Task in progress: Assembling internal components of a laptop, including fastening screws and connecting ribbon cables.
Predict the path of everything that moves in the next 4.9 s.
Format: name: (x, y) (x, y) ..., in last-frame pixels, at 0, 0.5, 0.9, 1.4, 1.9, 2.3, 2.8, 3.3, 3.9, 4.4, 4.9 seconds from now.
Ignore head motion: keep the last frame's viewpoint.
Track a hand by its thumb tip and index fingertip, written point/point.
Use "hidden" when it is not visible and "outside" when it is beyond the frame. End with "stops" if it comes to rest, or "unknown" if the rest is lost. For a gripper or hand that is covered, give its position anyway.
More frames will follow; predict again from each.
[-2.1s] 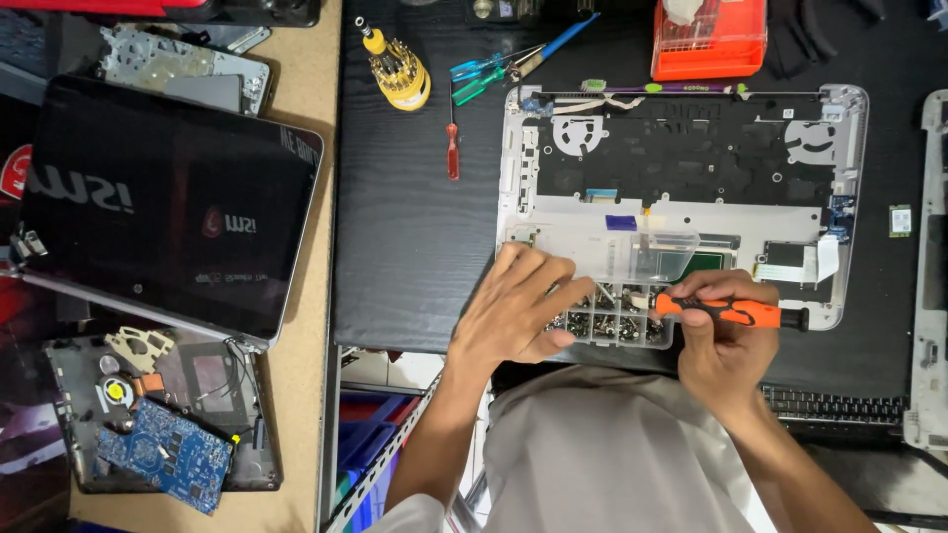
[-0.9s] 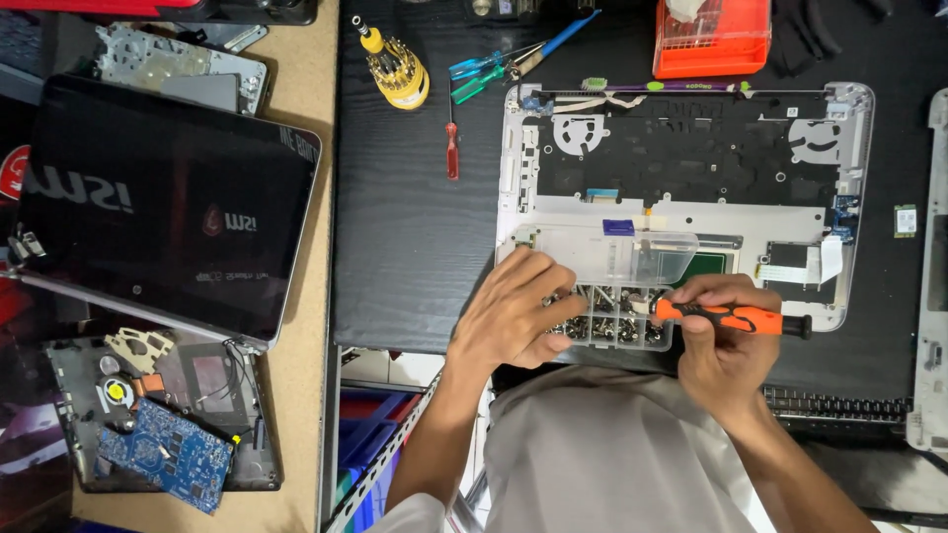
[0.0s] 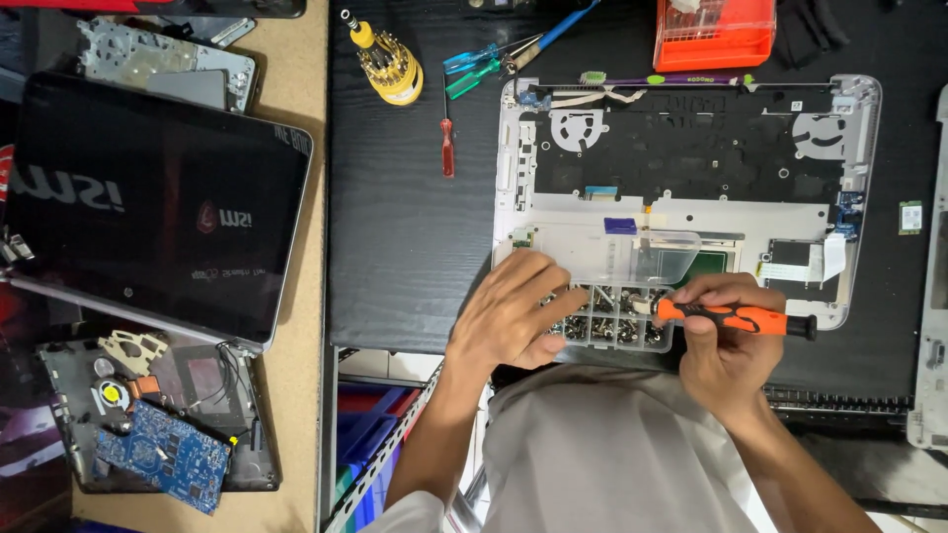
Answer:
orange and black screwdriver: (721, 315) (722, 317) (719, 318) (719, 318) (679, 331) (668, 343) stops
left hand: (560, 346)/(579, 300) (561, 352)/(580, 303) (515, 291)/(541, 286) (549, 304)/(532, 260) (540, 271)/(550, 249) (536, 281)/(536, 266) (522, 296)/(539, 291) (537, 314)/(542, 307) (522, 290)/(528, 294) (535, 303)/(536, 305) (539, 306)/(538, 317)
right hand: (699, 318)/(716, 298) (701, 321)/(716, 298) (701, 318)/(717, 300) (698, 316)/(717, 300) (648, 335)/(667, 313) (643, 350)/(655, 325) (630, 354)/(647, 334) stops

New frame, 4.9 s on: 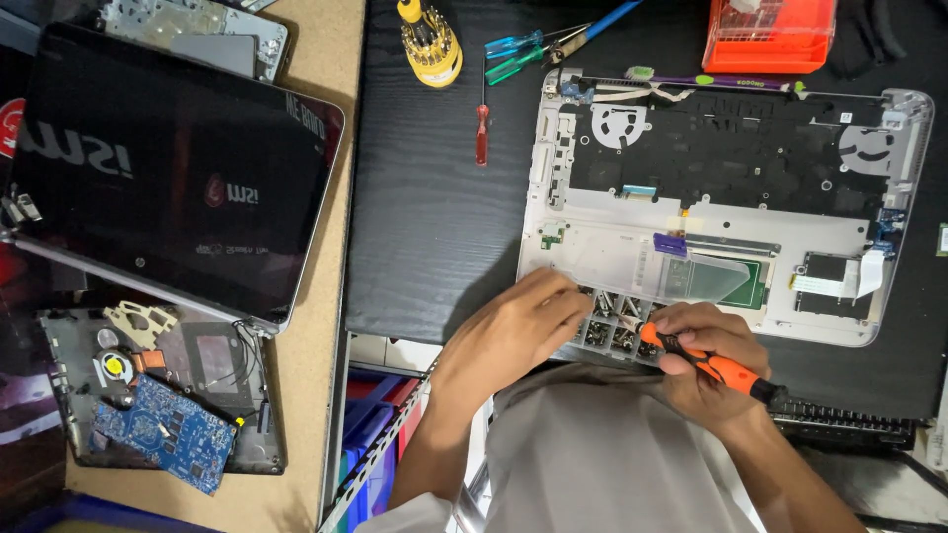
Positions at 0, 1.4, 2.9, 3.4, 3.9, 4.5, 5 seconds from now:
orange and black screwdriver: (702, 360) (705, 359) (613, 293) (605, 293) (649, 287) (693, 287) (702, 274)
left hand: (580, 309)/(577, 320) (574, 301)/(575, 313) (566, 319)/(550, 325) (564, 325)/(547, 326) (572, 323)/(563, 326) (577, 327)/(575, 318) (603, 325)/(606, 324)
right hand: (662, 359)/(685, 344) (665, 358)/(689, 342) (582, 313)/(593, 293) (578, 311)/(584, 299) (630, 293)/(627, 284) (685, 282)/(671, 279) (701, 262)/(684, 263)

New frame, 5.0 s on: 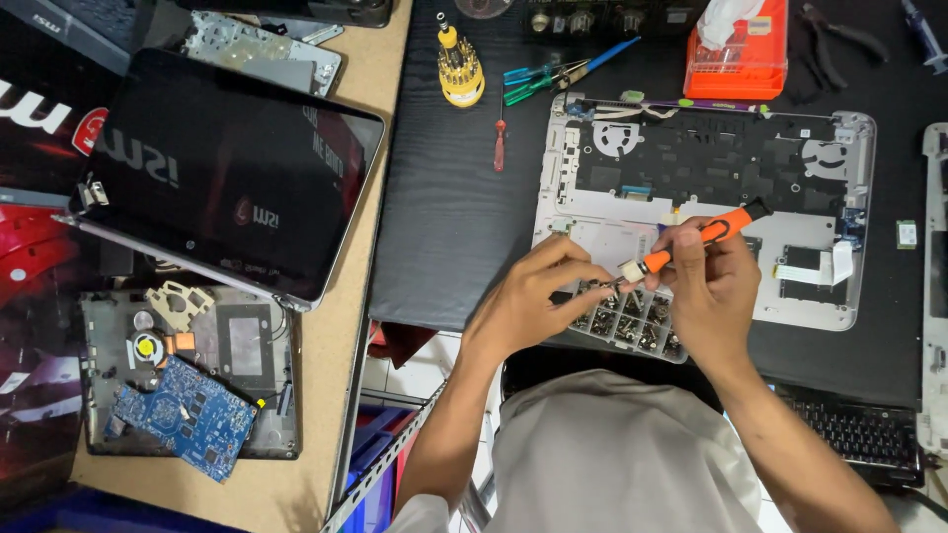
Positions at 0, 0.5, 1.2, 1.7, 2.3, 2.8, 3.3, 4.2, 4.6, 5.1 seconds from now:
orange and black screwdriver: (690, 243) (691, 243) (690, 243) (689, 245) (693, 247) (695, 251) (747, 298) (748, 296) (745, 306) (754, 293)
tiny metal screw: (609, 283) (609, 286) (612, 286) (604, 288) (602, 286) (615, 288) (645, 299) (655, 301) (654, 302) (663, 299)
left hand: (607, 288)/(609, 284) (606, 295)/(606, 278) (613, 293)/(611, 287) (602, 295)/(598, 280) (597, 291)/(599, 287) (615, 289)/(614, 284) (643, 295)/(636, 294) (655, 298)/(648, 297) (654, 294)/(650, 297) (662, 291)/(659, 296)
right hand: (689, 229)/(675, 237) (689, 231)/(671, 238) (687, 230)/(672, 236) (684, 231)/(668, 237) (693, 232)/(674, 239) (692, 236)/(674, 240) (761, 298)/(739, 286) (760, 293)/(736, 285) (742, 303)/(729, 293) (756, 289)/(738, 288)

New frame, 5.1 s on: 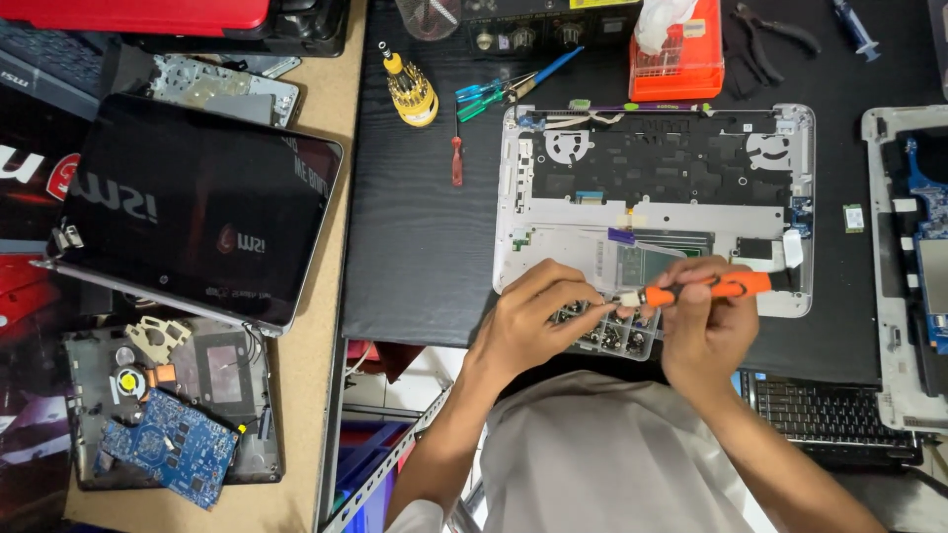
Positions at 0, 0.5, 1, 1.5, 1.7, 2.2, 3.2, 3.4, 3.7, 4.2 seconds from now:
orange and black screwdriver: (696, 290) (739, 273) (773, 271) (717, 264) (694, 275) (686, 281) (638, 290) (648, 280) (667, 272) hidden
clear plastic screw organizer box: (604, 293) (608, 293) (515, 272) (419, 248) stops
tiny metal screw: (607, 302) (656, 300) (684, 285) hidden hidden hidden hidden hidden hidden hidden
left hand: (607, 294)/(603, 300) (568, 254)/(561, 260) (451, 240)/(469, 245) (356, 233)/(368, 248) (362, 240)/(361, 255) (574, 287)/(600, 276) (600, 276)/(602, 299) (606, 273)/(600, 296) (595, 268)/(598, 295) (578, 266)/(580, 290)
right hand: (696, 286)/(683, 286) (765, 260)/(725, 268) (805, 258)/(767, 264) (709, 252)/(691, 264) (678, 264)/(674, 272) (665, 275)/(664, 275) (628, 299)/(632, 273) (636, 299)/(619, 272) (671, 291)/(639, 278) (676, 301)/(633, 292)

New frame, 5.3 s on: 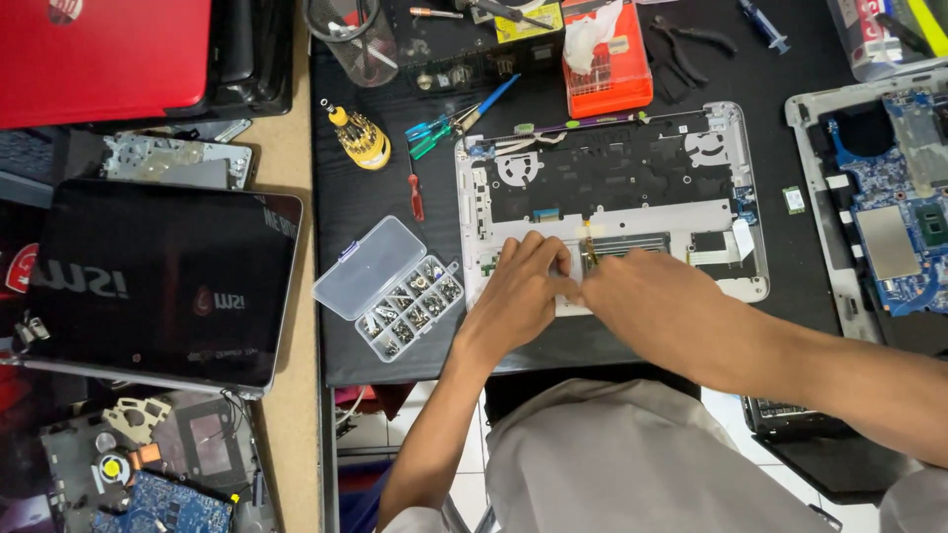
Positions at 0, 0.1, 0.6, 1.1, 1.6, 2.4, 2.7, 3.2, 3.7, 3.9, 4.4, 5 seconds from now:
right hand: (629, 302)/(629, 317) (630, 300)/(598, 300) (617, 307)/(595, 312) (624, 312)/(611, 317) (638, 313)/(609, 314) (629, 318)/(605, 317) (618, 315)/(593, 314) (618, 319)/(613, 336) (621, 316)/(598, 312) (632, 325)/(599, 315) (627, 325)/(619, 327) (607, 318)/(611, 322)

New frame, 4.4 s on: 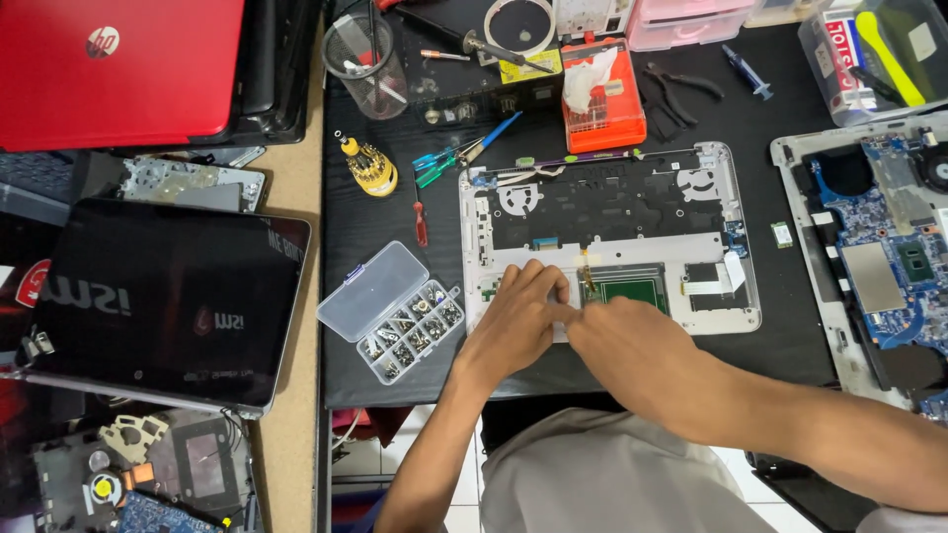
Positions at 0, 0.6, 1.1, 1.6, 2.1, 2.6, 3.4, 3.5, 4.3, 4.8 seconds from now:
orange and black screwdriver: hidden hidden (646, 329) (646, 347) (657, 347) (649, 349) (564, 339) (556, 337) (550, 341) (549, 343)
left hand: (547, 316)/(557, 332) (544, 310)/(558, 330) (562, 308)/(586, 326) (548, 306)/(584, 331) (609, 333)/(598, 316) (599, 321)/(609, 335) (394, 357)/(394, 353) (392, 358)/(393, 354) (381, 371)/(381, 368) (391, 361)/(390, 352)
right hand: (623, 351)/(616, 353) (604, 343)/(608, 348) (637, 341)/(624, 326) (637, 359)/(626, 337) (659, 352)/(646, 336) (654, 354)/(637, 340) (584, 352)/(572, 334) (574, 351)/(564, 331) (552, 352)/(550, 329) (553, 356)/(551, 330)

